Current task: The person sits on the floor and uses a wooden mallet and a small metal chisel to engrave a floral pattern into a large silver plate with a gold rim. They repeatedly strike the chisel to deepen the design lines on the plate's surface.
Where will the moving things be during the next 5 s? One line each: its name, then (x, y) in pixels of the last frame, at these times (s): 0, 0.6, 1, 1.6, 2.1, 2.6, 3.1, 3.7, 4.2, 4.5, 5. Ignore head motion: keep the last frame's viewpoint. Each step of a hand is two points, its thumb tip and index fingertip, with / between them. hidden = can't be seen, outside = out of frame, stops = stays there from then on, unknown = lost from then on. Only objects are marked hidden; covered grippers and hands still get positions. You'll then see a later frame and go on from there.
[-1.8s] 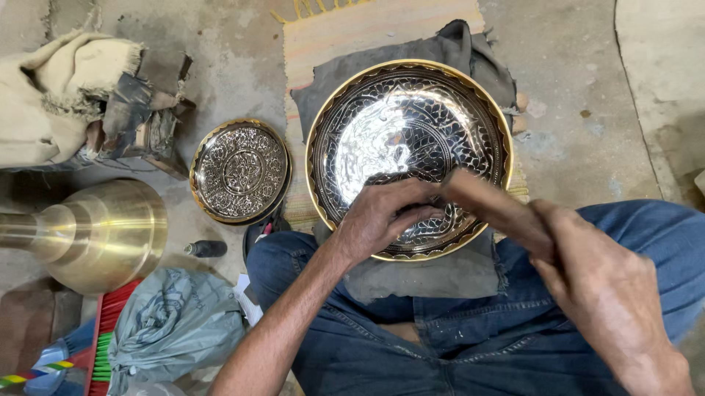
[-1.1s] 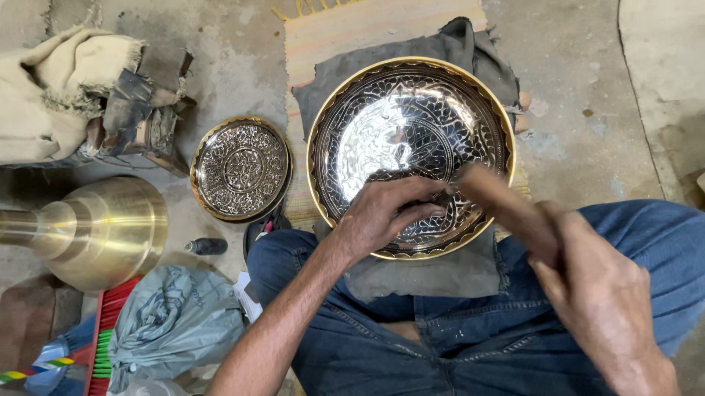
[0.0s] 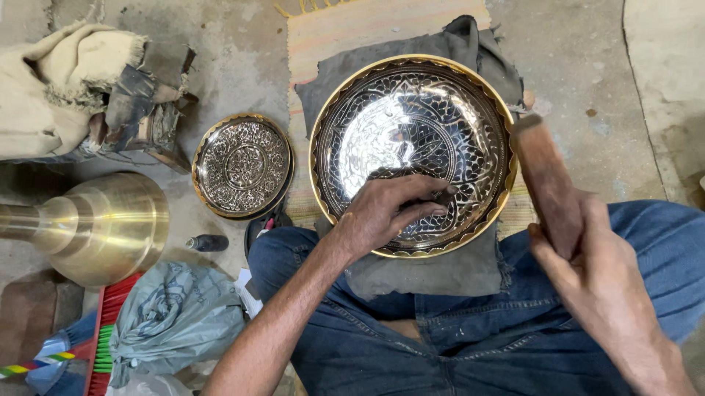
wooden mallet stick: (551, 189) (512, 211) (531, 193) (511, 210) (516, 198) (530, 184) (530, 181) (508, 186) (508, 189) (514, 183) (507, 191)
small metal chisel: (447, 191) (445, 192) (444, 192) (442, 188) (440, 184) (434, 188) (423, 181) (435, 187) (435, 185) (435, 185) hidden
left hand: (438, 211)/(445, 187) (437, 212)/(445, 190) (436, 212)/(442, 187) (436, 211)/(440, 185) (435, 209)/(438, 183) (431, 210)/(434, 184) (429, 197)/(427, 176) (435, 204)/(434, 179) (434, 205)/(435, 182) stops
right hand: (540, 251)/(556, 198) (543, 247)/(562, 196) (538, 247)/(553, 198) (540, 253)/(548, 204) (538, 243)/(548, 193) (537, 239)/(543, 191) (538, 232)/(558, 182) (542, 225)/(543, 172) (542, 211)/(546, 183) (543, 216)/(547, 176) (544, 217)/(546, 185)

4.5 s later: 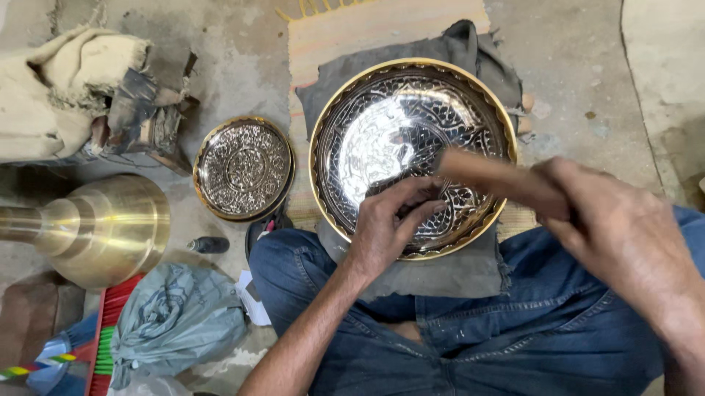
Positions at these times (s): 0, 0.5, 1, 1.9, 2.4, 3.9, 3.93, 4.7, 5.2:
wooden mallet stick: (514, 185) (507, 194) (506, 194) (514, 179) (527, 172) (515, 182) (517, 179) (515, 185) (528, 174)
right hand: (543, 218)/(547, 178) (544, 219)/(546, 187) (537, 226)/(538, 190) (540, 226)/(545, 191) (546, 218)/(560, 183) (545, 218)/(555, 182) (545, 217)/(556, 180) (538, 222)/(545, 188) (548, 217)/(559, 182)

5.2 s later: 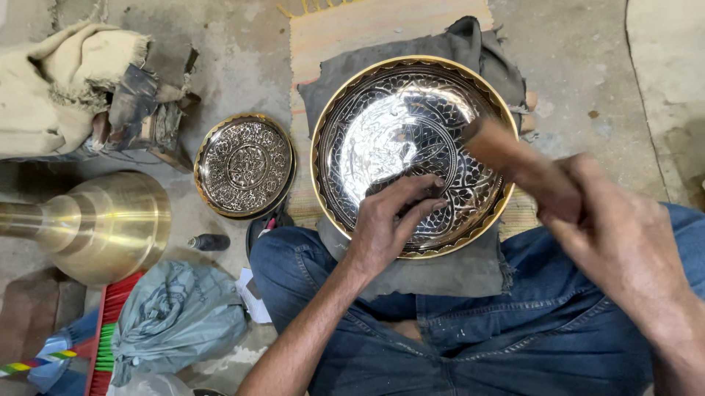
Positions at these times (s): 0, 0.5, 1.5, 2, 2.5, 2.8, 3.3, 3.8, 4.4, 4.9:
wooden mallet stick: (530, 173) (625, 132) (535, 176) (515, 193) (502, 203) (514, 197) (532, 194) (534, 192) (505, 204) (520, 200)
right hand: (550, 217)/(562, 181) (548, 190)/(581, 161) (531, 226)/(553, 191) (534, 230)/(556, 194) (537, 235)/(549, 203) (535, 230)/(553, 194) (538, 230)/(553, 198) (538, 235)/(549, 197) (532, 236)/(542, 196) (541, 242)/(548, 204)

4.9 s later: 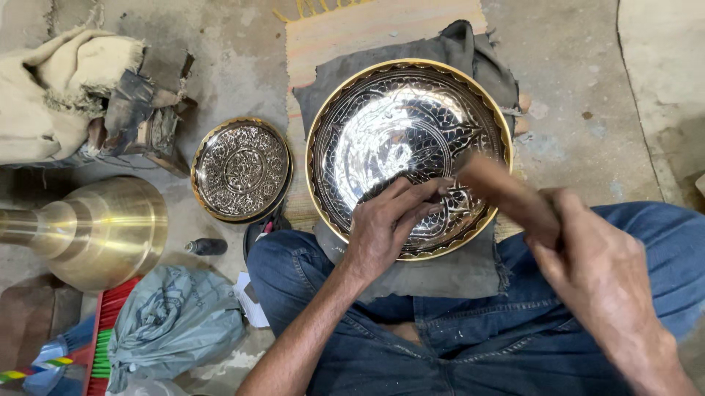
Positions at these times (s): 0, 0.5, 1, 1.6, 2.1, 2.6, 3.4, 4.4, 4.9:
wooden mallet stick: (515, 201) (503, 206) (506, 189) (515, 175) (516, 164) (500, 191) (515, 166) (509, 174) (536, 142)
small metal chisel: (442, 191) (436, 188) (431, 185) (432, 183) (430, 183) (429, 184) (429, 186) (404, 178) (411, 199)
left hand: (430, 211)/(440, 183) (427, 207)/(429, 179) (429, 207)/(429, 180) (429, 205)/(431, 180) (429, 203)/(430, 179) (427, 205)/(428, 182) (429, 203)/(431, 180) (402, 194)/(399, 172) (419, 214)/(410, 190)
right hand: (537, 242)/(543, 205) (532, 236)/(533, 197) (529, 219)/(541, 183) (538, 217)/(539, 182) (535, 212)/(547, 181) (531, 214)/(539, 182) (531, 215)/(541, 184) (521, 213)/(534, 170) (517, 185)/(552, 146)

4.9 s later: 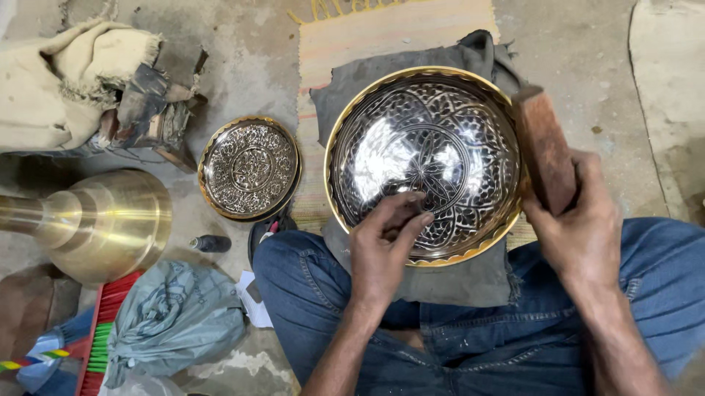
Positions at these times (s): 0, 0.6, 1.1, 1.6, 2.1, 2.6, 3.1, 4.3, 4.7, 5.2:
wooden mallet stick: (546, 154) (489, 197) (486, 198) (522, 170) (503, 202) (506, 203) (500, 190) (497, 196) (503, 184) (497, 207)
right hand: (526, 196)/(563, 159) (516, 226)/(516, 175) (507, 217)/(515, 184) (535, 207)/(549, 177) (536, 220)/(543, 188) (540, 220)/(547, 192) (529, 214)/(543, 189) (529, 224)/(545, 195) (529, 219)/(540, 193) (535, 234)/(542, 196)

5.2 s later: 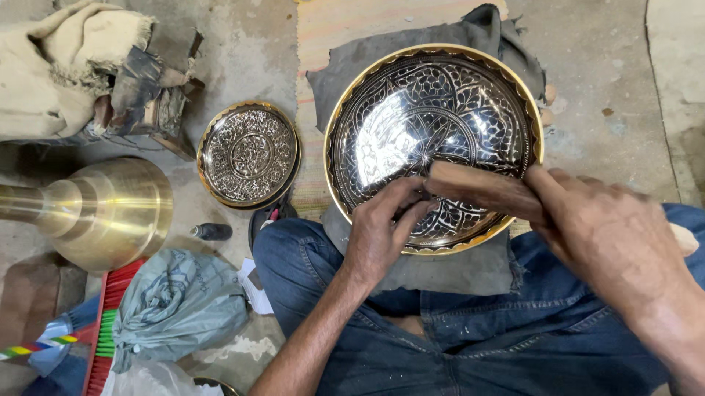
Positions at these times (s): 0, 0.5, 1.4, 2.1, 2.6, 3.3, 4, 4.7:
wooden mallet stick: (501, 194) (552, 147) (504, 198) (512, 187) (502, 204) (507, 200) (498, 174) (493, 178)
right hand: (540, 220)/(548, 182) (546, 192)/(564, 157) (541, 224)/(547, 186) (532, 229)/(545, 198) (538, 236)/(543, 194) (536, 241)/(550, 209) (530, 204)/(545, 175) (521, 199)/(534, 179)

